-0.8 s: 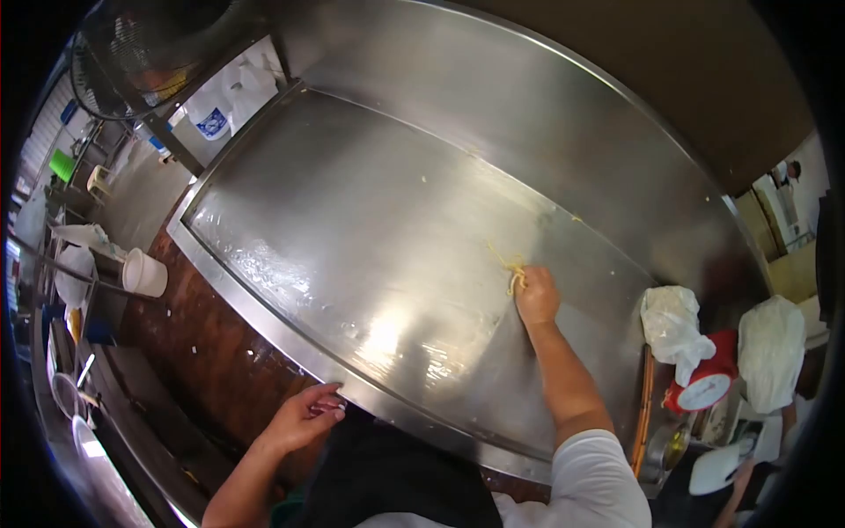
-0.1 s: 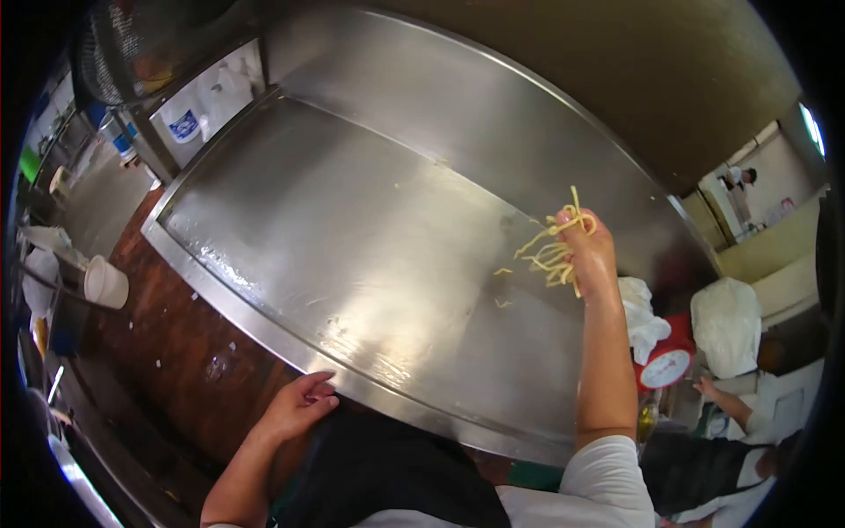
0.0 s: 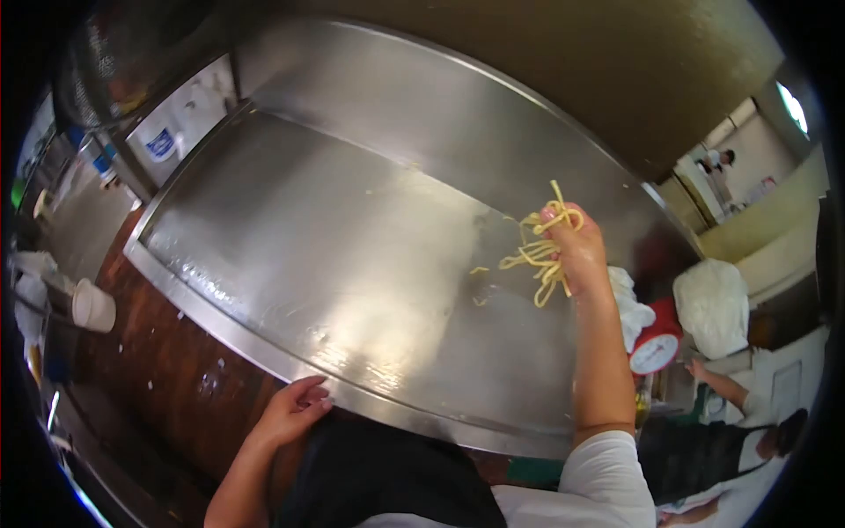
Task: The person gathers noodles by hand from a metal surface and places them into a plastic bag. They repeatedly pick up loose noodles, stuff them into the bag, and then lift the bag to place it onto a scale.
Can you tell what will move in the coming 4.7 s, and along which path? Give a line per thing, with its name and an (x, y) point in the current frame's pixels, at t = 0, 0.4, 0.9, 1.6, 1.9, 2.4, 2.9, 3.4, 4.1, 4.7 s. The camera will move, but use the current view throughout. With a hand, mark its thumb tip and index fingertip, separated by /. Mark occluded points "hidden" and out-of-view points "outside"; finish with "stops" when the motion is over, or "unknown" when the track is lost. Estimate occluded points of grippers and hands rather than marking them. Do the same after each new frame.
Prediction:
handful of loose yellow noodles: (545, 248) (510, 293) (412, 340) (412, 340) (412, 340) (412, 340) (412, 340) (412, 340) (412, 340) (372, 336)
large white plastic bag of noodles: (712, 308) (712, 308) (712, 308) (712, 308) (709, 305) (718, 304) (732, 288) (514, 296) (284, 280) (273, 293)
left hand: (330, 405)/(325, 380) (362, 365)/(374, 352) (339, 333)/(330, 309) (369, 322)/(358, 311) (400, 338)/(391, 321) (380, 346)/(371, 329) (350, 361)/(342, 343) (330, 333)/(325, 281) (191, 282)/(202, 245) (206, 279)/(210, 256)
right hand: (546, 206)/(546, 212) (509, 272)/(508, 271) (424, 313)/(432, 299) (740, 322)/(745, 314) (741, 315)/(734, 314) (774, 282)/(769, 287) (811, 230)/(805, 242) (762, 133)/(754, 161) (457, 223)/(464, 208) (372, 336)/(372, 323)

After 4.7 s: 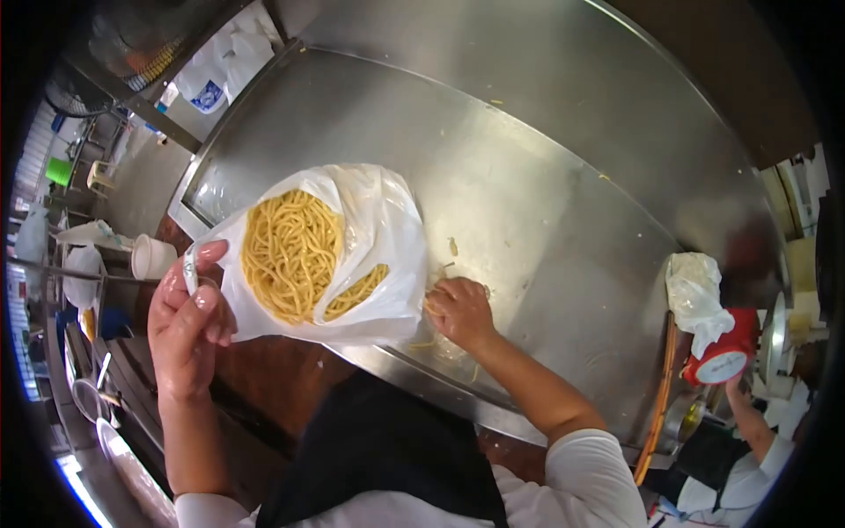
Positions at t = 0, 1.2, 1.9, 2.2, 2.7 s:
handful of loose yellow noodles: (436, 306) (231, 250) hidden hidden hidden
large white plastic bag of noodles: (323, 255) (313, 243) (304, 254) (304, 256) (323, 253)
left hand: (208, 284)/(221, 244) (140, 260)/(178, 218) (148, 296)/(186, 238) (174, 314)/(195, 257) (182, 318)/(202, 281)
right hand: (435, 308)/(437, 294) (212, 252)/(219, 244) (234, 281)/(232, 261) (259, 239)/(259, 217) (503, 259)/(508, 236)

